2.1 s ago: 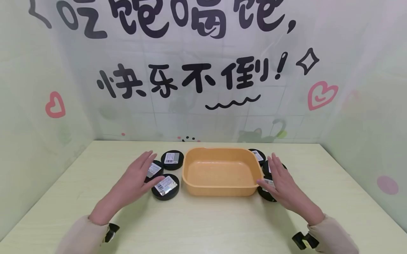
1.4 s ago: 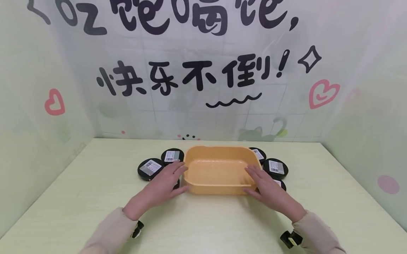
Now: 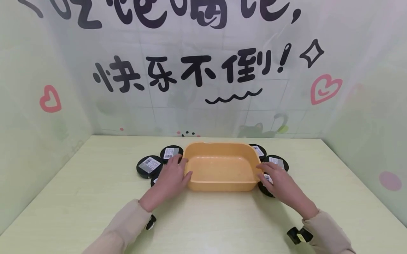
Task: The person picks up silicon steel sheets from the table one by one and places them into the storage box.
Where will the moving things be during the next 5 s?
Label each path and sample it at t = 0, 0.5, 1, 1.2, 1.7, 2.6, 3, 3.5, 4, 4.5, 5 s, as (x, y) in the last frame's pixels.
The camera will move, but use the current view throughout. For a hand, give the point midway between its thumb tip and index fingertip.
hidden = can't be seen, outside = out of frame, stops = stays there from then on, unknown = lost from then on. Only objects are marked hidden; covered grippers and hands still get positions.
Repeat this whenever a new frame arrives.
black round disc with barcode label: (271, 185) (271, 185) (271, 185) (271, 184) (269, 185) (276, 178) (272, 168) (255, 160) (243, 162) (239, 166) (237, 169)
left hand: (184, 166) (179, 163) (179, 161) (178, 158) stops
right hand: (251, 171) (262, 180) (260, 182) (261, 183) (259, 184) (268, 175) (264, 167) (247, 159) (235, 159) (230, 164) (227, 168)

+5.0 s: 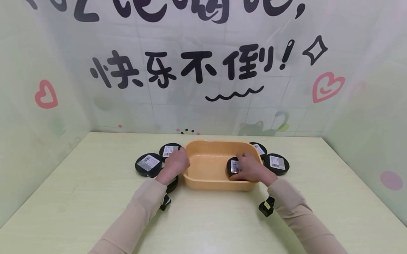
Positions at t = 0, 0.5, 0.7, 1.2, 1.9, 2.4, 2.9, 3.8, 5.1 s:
right hand: (227, 166) (227, 168) (228, 168) (228, 168) (231, 162) (235, 156) (248, 151) (264, 157) (263, 162)

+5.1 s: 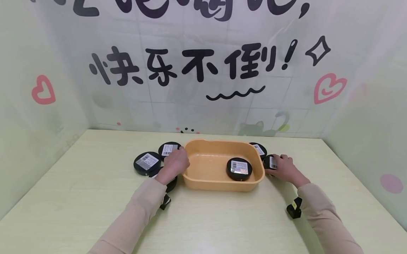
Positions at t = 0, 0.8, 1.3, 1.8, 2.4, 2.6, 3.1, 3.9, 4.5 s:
black round disc with barcode label: (273, 164) (275, 168) (278, 172) (280, 164) (272, 158) (267, 157) (253, 158) (238, 163) (238, 166)
right hand: (263, 163) (266, 167) (269, 170) (271, 162) (264, 155) (259, 155) (244, 157) (230, 162) (229, 166)

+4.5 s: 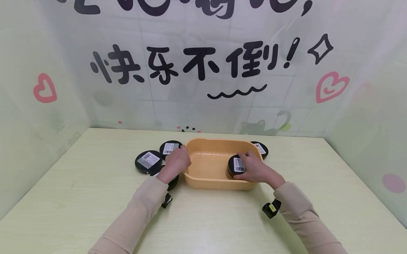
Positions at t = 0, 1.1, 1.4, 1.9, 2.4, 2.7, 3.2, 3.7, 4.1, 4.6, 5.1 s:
right hand: (230, 165) (230, 164) (230, 163) (229, 162) (229, 162) (229, 159) (234, 152) (248, 144) (257, 144) (256, 147) (252, 151)

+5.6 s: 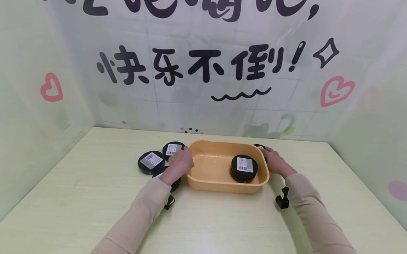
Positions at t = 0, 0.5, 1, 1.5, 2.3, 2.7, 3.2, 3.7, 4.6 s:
black round disc with barcode label: (261, 151) (262, 151) (262, 151) (262, 151) (263, 152) (264, 152) (267, 157) (269, 160) (275, 157)
right hand: (253, 155) (254, 155) (254, 155) (253, 155) (253, 155) (251, 154) (254, 154) (257, 159) (266, 155)

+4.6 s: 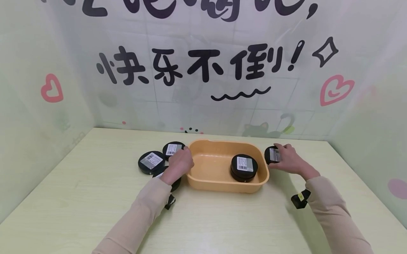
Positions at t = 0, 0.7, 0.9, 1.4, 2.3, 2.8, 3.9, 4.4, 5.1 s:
black round disc with barcode label: (274, 156) (269, 150) (266, 149) (253, 152) (245, 159) stops
right hand: (266, 154) (261, 149) (258, 149) (244, 151) (236, 158) (235, 158) (234, 160) (237, 160) (255, 165)

